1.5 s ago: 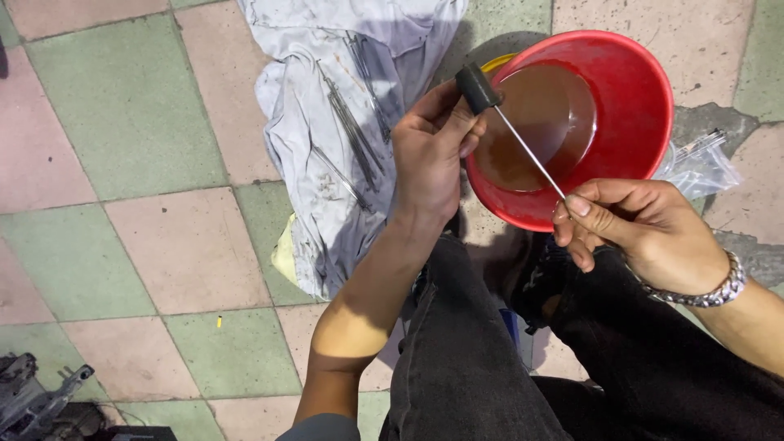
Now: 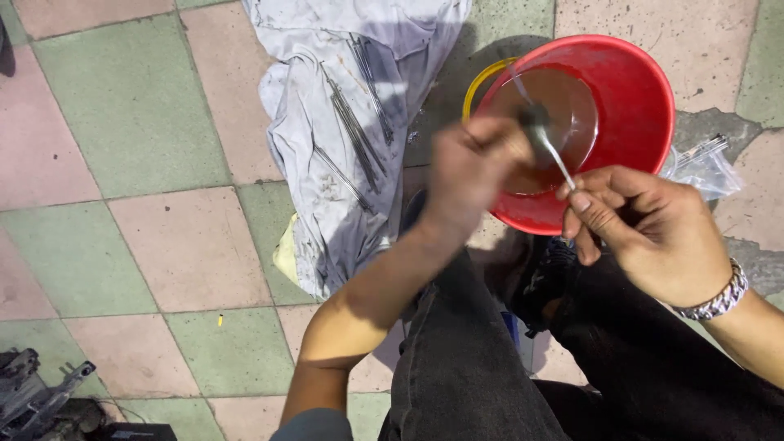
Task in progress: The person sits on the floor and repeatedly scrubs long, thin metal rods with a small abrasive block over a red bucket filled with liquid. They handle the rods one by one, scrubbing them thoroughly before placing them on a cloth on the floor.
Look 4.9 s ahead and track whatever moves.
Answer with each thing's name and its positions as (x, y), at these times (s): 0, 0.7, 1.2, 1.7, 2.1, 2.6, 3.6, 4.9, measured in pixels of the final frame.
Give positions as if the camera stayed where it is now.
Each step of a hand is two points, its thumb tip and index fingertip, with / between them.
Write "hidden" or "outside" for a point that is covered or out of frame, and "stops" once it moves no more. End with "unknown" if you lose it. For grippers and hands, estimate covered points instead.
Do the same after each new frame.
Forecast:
small dark abrasive block: (535, 129) (488, 79) (558, 162) (497, 102) (554, 165) (474, 83) (533, 142) (560, 170)
thin metal rod: (543, 135) (532, 138) (543, 121) (527, 138) (540, 131) (523, 139) (531, 137) (541, 121)
left hand: (527, 145)/(529, 144) (480, 101)/(486, 77) (551, 175)/(544, 163) (502, 139)/(499, 112) (545, 181)/(545, 172) (469, 105)/(468, 79) (533, 161)/(515, 155) (558, 183)/(563, 161)
right hand: (573, 201)/(560, 204) (575, 210)/(559, 220) (578, 206)/(565, 218) (563, 208)/(569, 220) (567, 198)/(568, 221) (570, 204)/(565, 226) (567, 197)/(564, 226) (571, 201)/(572, 227)

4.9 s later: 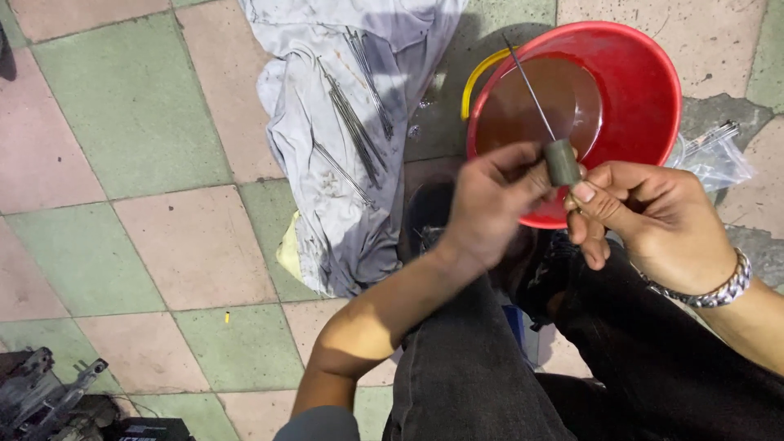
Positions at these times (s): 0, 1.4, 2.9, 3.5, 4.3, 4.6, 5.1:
small dark abrasive block: (561, 163) (488, 115) (297, 188) (287, 203) (303, 198) stops
thin metal rod: (540, 113) (591, 112) (344, 174) (339, 162) (342, 164) (339, 160) (370, 95)
left hand: (559, 176)/(563, 154) (480, 126)/(473, 102) (300, 193)/(300, 190) (290, 207)/(290, 203) (305, 204)/(305, 201) stops
right hand: (572, 194)/(573, 221) (618, 214)/(608, 198) (379, 207)/(378, 199) (359, 197)/(367, 191) (359, 196)/(357, 193) (358, 198)/(359, 191) (377, 121)/(381, 118)

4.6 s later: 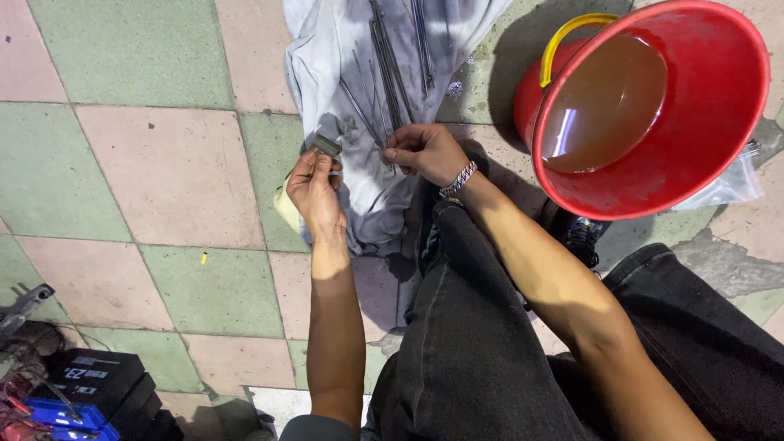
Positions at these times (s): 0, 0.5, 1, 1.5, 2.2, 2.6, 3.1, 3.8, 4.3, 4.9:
small dark abrasive block: (326, 145) (325, 146) (329, 144) (324, 143) (335, 140) (333, 143) (328, 150) (334, 147) (358, 138) (388, 147)
thin metal rod: (374, 108) (421, 38) (421, 49) (421, 49) (421, 49) (421, 49) (421, 49) (421, 49) (421, 49) hidden
thin metal rod: (361, 115) (361, 115) (361, 115) (361, 115) (366, 120) (359, 113) (357, 121) (355, 117) (357, 134) (373, 126)
left hand: (328, 153)/(327, 148) (325, 152)/(322, 147) (330, 149)/(329, 146) (327, 148)/(326, 145) (337, 145)/(335, 141) (335, 148)/(333, 144) (330, 156)/(329, 153) (335, 154)/(333, 150) (361, 147)/(354, 141) (399, 145)/(392, 141)
right hand: (385, 155)/(386, 147) (419, 71)/(424, 69) (387, 150)/(389, 146) (386, 152)/(389, 147) (386, 166)/(388, 162) (376, 160)/(380, 156) (376, 152)/(378, 146) (382, 156)/(384, 152) (380, 168)/(382, 168) (401, 166)/(405, 164)

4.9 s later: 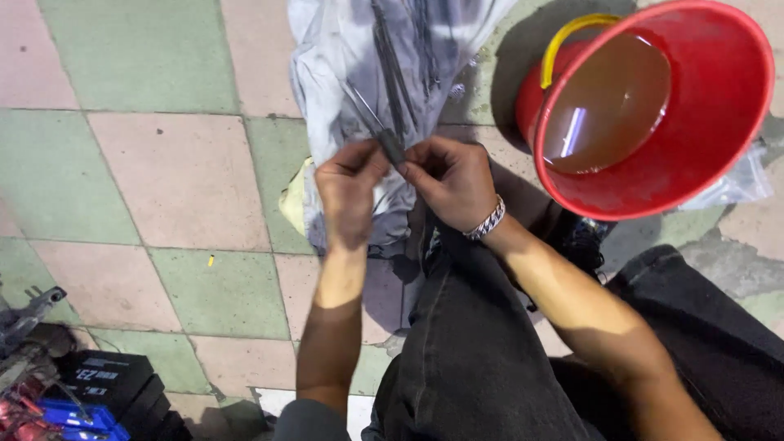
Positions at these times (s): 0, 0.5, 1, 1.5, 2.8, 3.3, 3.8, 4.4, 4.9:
small dark abrasive block: (390, 146) (561, 146) (662, 118) (775, 88) (665, 91) (675, 32) (673, 115) (714, 125) (654, 41)
thin metal rod: (375, 125) (507, 143) (730, 173) (759, 111) (693, 109) (671, 102) (697, 97) (697, 61) (698, 87)
left hand: (400, 144)/(393, 140) (553, 135)/(553, 121) (704, 170)/(682, 175) (763, 102)/(765, 83) (671, 90)/(662, 87) (682, 40)/(672, 38) (668, 117)/(674, 107) (713, 125)/(711, 107) (647, 77)/(649, 66)
right hand: (402, 164)/(407, 162) (632, 178)/(648, 136) (756, 184)/(739, 192) (747, 194)/(725, 188) (708, 162)/(676, 178) (685, 162)/(669, 195) (695, 162)/(681, 168) (710, 148)/(679, 179) (708, 160)/(686, 185)

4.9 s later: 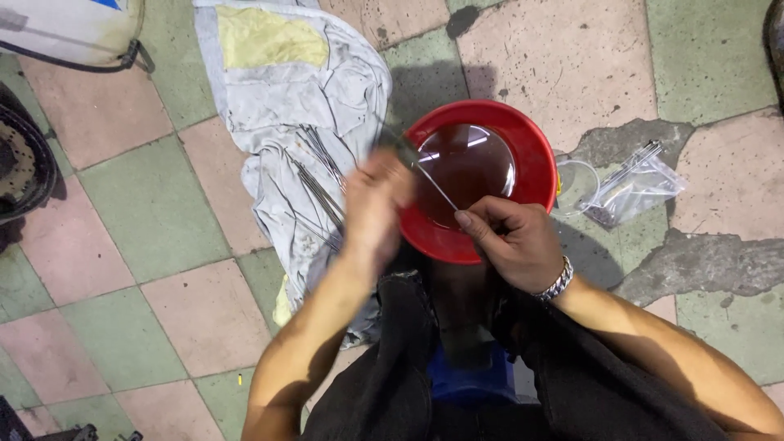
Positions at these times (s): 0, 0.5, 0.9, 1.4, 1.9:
small dark abrasive block: (399, 147) (393, 144) (396, 144) (440, 190) (371, 133)
left hand: (410, 167)/(407, 161) (399, 166)/(399, 162) (397, 152)/(397, 151) (441, 186)/(441, 178) (371, 137)/(372, 136)

